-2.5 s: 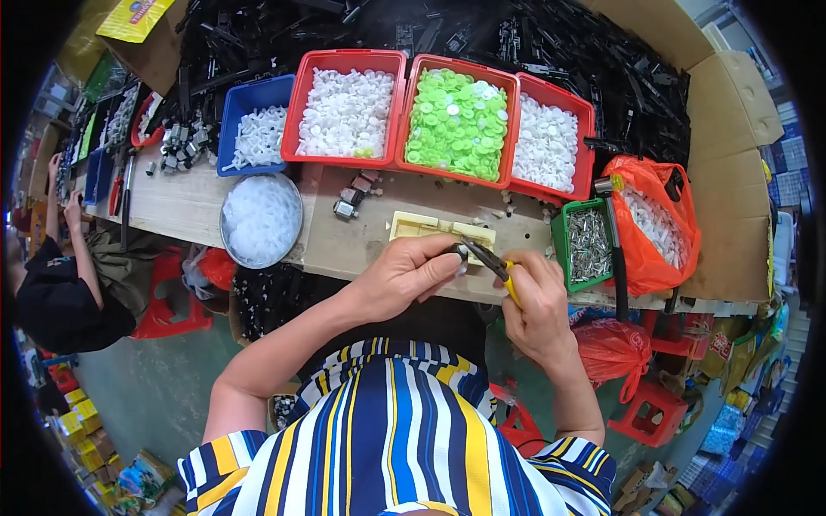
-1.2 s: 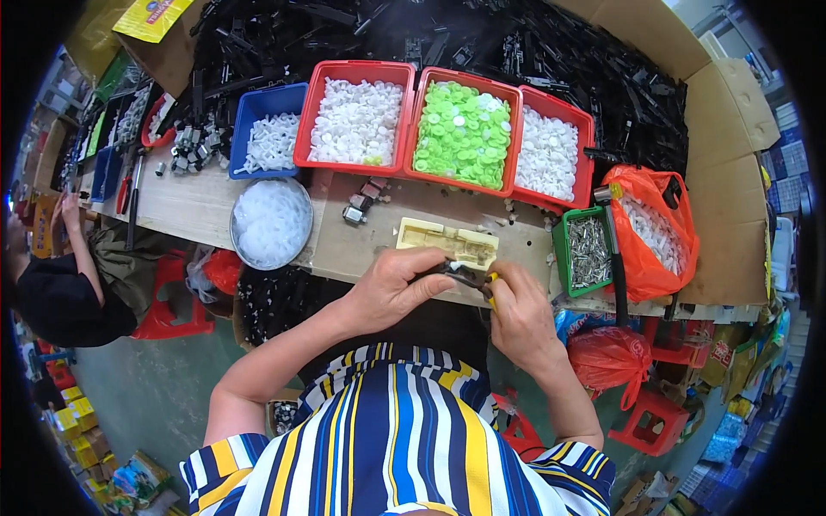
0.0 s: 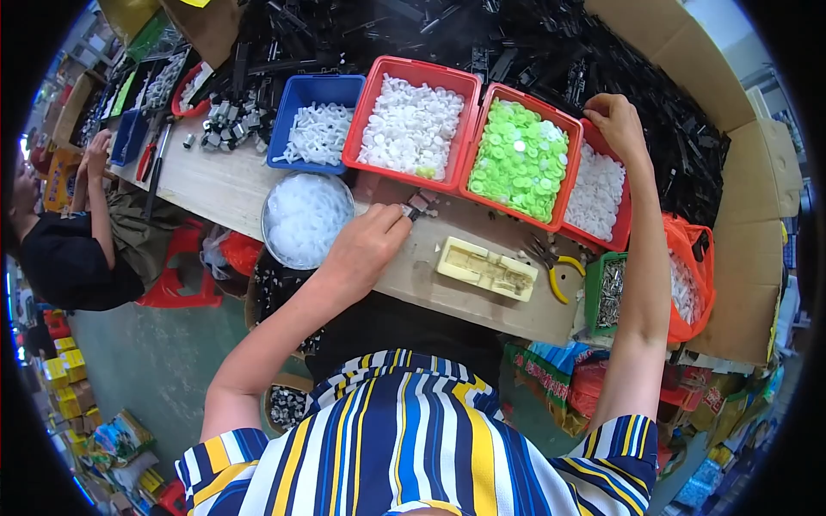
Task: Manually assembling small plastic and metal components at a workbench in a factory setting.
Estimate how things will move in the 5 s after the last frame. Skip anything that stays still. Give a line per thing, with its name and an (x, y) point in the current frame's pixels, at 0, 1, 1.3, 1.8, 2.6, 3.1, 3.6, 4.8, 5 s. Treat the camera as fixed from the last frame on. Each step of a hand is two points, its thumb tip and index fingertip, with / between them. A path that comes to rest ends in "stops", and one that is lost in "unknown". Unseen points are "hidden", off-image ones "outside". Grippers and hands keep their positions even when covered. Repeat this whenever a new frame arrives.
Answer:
small silver motor: (408, 212) (435, 232) (426, 244) (466, 259) (473, 262) (476, 262) (476, 262) (467, 260) (465, 258)
left hand: (397, 242)/(401, 228) (432, 244)/(438, 217) (427, 256)/(431, 232) (443, 266)/(452, 243) (448, 268)/(460, 255) (449, 270)/(465, 254) (447, 266)/(468, 253) (446, 275)/(461, 254) (429, 191)/(438, 179)
right hand: (589, 110)/(592, 104) (521, 269)/(518, 258) (485, 277)/(496, 269) (483, 279)/(485, 266) (488, 281)/(488, 269) (485, 274)/(492, 269) (485, 277)/(491, 267) (504, 278)/(510, 270) (608, 283)/(613, 273)

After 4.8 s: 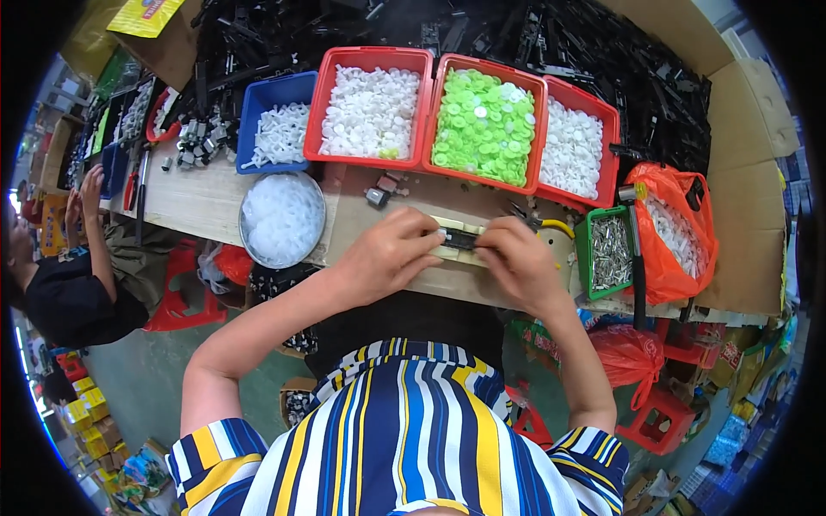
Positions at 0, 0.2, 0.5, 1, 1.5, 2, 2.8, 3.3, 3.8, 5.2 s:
small white plastic gear: hidden hidden hidden hidden (411, 134) (460, 208) (461, 225) (461, 239) (456, 237) hidden
thin metal axle pin: hidden hidden hidden hidden (526, 212) (470, 209) (468, 226) hidden hidden hidden
left hand: (424, 255)/(437, 231) (394, 172)/(401, 158) (393, 134)/(395, 125) (390, 127)/(386, 122) (401, 138)/(401, 132) (448, 208)/(454, 206) (448, 228)/(453, 224) (446, 252)/(446, 228) (438, 264)/(453, 244) (489, 187)/(490, 186)
right hand: (487, 251)/(491, 241) (600, 243)/(604, 232) (611, 247)/(613, 240) (621, 245)/(623, 240) (532, 212)/(535, 210) (473, 208)/(477, 206) (471, 232)/(480, 224) (471, 240)/(475, 232) (467, 241)/(470, 232) (551, 231)/(560, 228)

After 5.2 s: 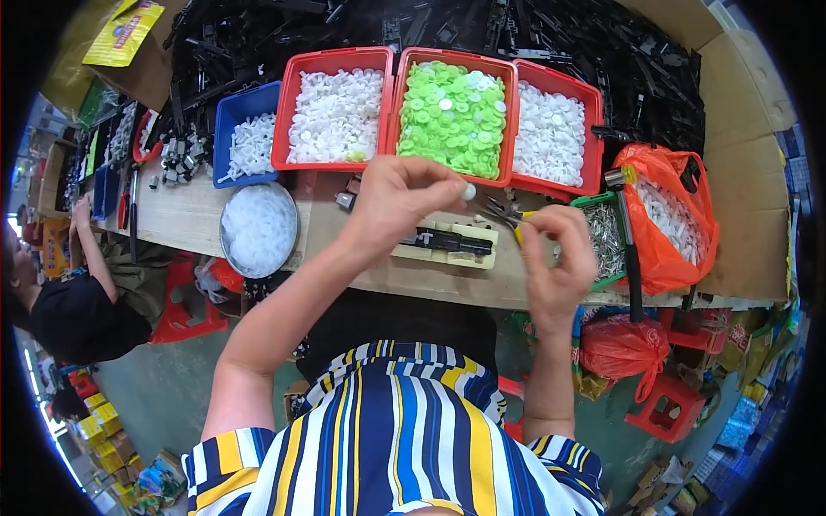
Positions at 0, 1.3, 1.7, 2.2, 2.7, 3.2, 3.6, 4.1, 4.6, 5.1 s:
small white plastic gear: (469, 192) (467, 230) (451, 237) (436, 242) (440, 241) hidden hidden hidden hidden hidden
small white plastic gear: hidden hidden hidden hidden hidden hidden hidden hidden (532, 213) (516, 220)
thin metal axle pin: (514, 221) (472, 229) hidden hidden hidden hidden hidden hidden hidden hidden
thin metal axle pin: hidden hidden hidden hidden hidden hidden hidden hidden (542, 220) (525, 220)
left hand: (460, 183)/(462, 181) (452, 224)/(458, 223) (440, 243)/(439, 238) (419, 274)/(436, 250) (422, 271)/(437, 248) (438, 265)/(439, 249) (547, 158)/(544, 156) (565, 155)/(562, 154) (522, 203)/(529, 205) (502, 212)/(513, 210)
right hand: (531, 226)/(539, 222) (474, 234)/(481, 226) (462, 242)/(467, 233) (448, 245)/(451, 238) (451, 247)/(453, 240) (536, 246)/(541, 230) (600, 241)/(601, 235) (601, 237)/(604, 230) (543, 225)/(553, 214) (523, 229)/(532, 218)

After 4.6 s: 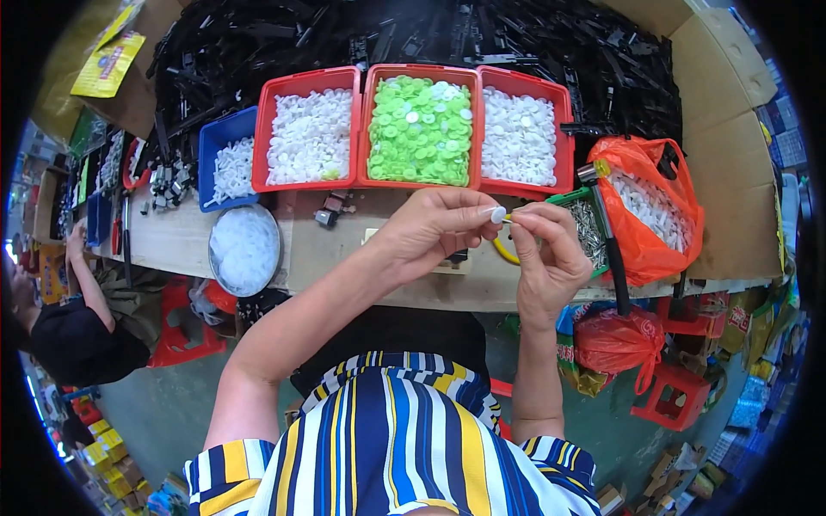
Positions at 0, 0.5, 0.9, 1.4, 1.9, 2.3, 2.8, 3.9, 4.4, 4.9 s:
small white plastic gear: (498, 215) (482, 223) (480, 229) (452, 241) (428, 253) (415, 251) (423, 248) hidden hidden hidden
thin metal axle pin: (508, 221) (490, 223) (488, 229) (456, 241) hidden hidden hidden hidden hidden hidden
left hand: (486, 206)/(496, 208) (467, 217)/(480, 214) (465, 227)/(474, 217) (450, 262)/(457, 233) (430, 269)/(430, 236) (402, 282)/(410, 259) (411, 279)/(423, 257) (240, 176)/(238, 166) (247, 151)/(248, 140) (261, 151)/(258, 141)
right hand: (510, 226)/(519, 214) (489, 231)/(495, 220) (488, 234)/(496, 219) (460, 248)/(465, 239) (441, 260)/(442, 252) (432, 254)/(433, 250) (438, 258)/(434, 243) (655, 187)/(658, 182) (662, 192)/(664, 190) (643, 193)/(644, 189)

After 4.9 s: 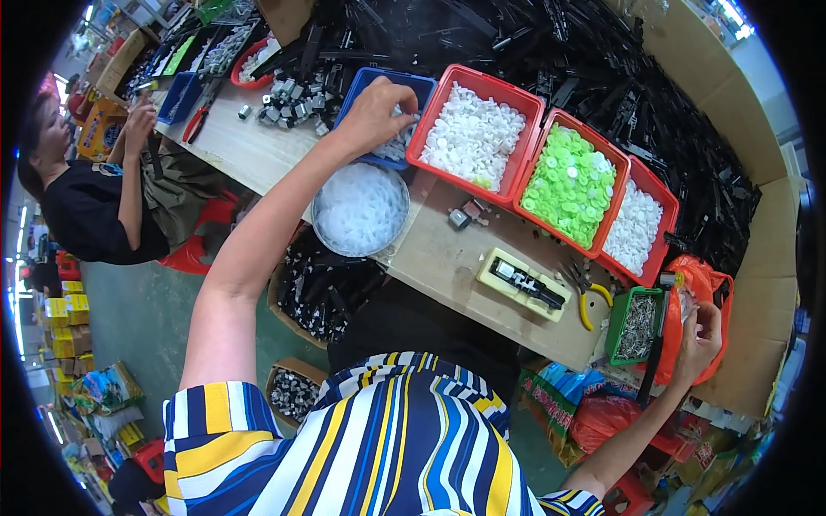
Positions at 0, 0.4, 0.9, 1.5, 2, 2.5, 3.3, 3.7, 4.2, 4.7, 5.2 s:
small white plastic link: (416, 117) (382, 169) (416, 207) (513, 261) (516, 270) (526, 288) (533, 284) hidden hidden hidden hidden
long white plastic lever: hidden (616, 310) (567, 287) (546, 286) (535, 287) (542, 301) (558, 300) stops
black plastic housing cover: (679, 244) (679, 244) (679, 244) (679, 244) (679, 244) (679, 244) (679, 244) (679, 244) (679, 244) (679, 238) (645, 263)
left hand: (409, 122)/(410, 111) (374, 171)/(374, 160) (401, 206)/(403, 193) (504, 262)/(507, 244) (512, 259)/(512, 252) (525, 276)/(524, 272) (522, 290)/(527, 272) (526, 294)/(537, 284) (522, 293)/(532, 284) (535, 264)/(541, 247) (567, 249)/(572, 233)
right hand: (695, 309)/(697, 306) (626, 316)/(631, 308) (579, 296)/(585, 287) (552, 299)/(560, 291) (532, 306)/(547, 290) (539, 320)/(552, 304) (552, 316)/(561, 297) (552, 314)/(562, 296) (653, 266)/(656, 247) (679, 245)/(681, 226) (651, 260)/(669, 242)

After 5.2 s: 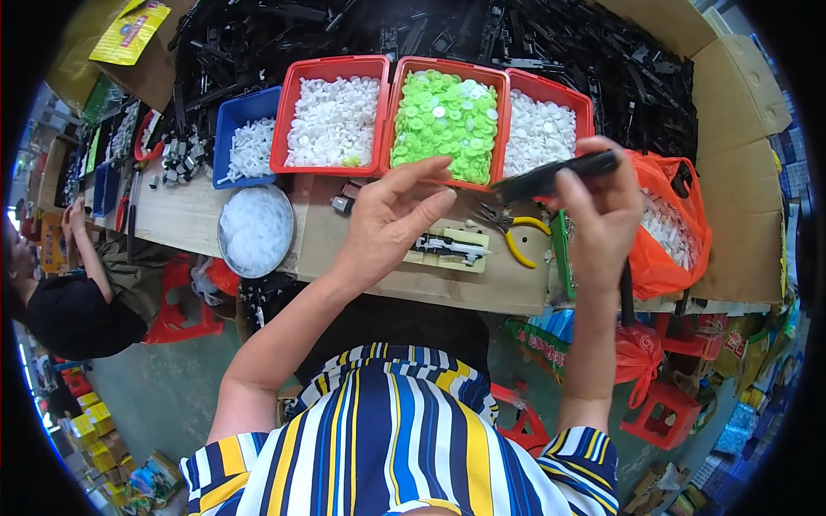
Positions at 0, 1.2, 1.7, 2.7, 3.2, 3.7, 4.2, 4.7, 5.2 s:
black plastic housing cover: (555, 177) (445, 246) stops
mallet with yellow tip and black grip: (625, 271) (625, 271) (627, 248) (536, 284) (526, 285) (455, 263) (539, 285) (496, 285) (623, 232)
left hand: (447, 195)/(452, 176) (428, 266)/(433, 242) (420, 270)/(435, 238) (424, 269)/(435, 241) (433, 290)/(446, 260) (428, 292)/(443, 264) (414, 277)/(434, 249) (398, 265)/(406, 243) (437, 258)/(451, 231)
right hand: (559, 171)/(577, 143) (457, 258)/(458, 233) (616, 231)/(630, 227) (531, 276)/(528, 248) (530, 249)/(529, 218) (485, 253)/(460, 214) (549, 274)/(549, 244) (514, 276)/(498, 239) (618, 224)/(622, 205)

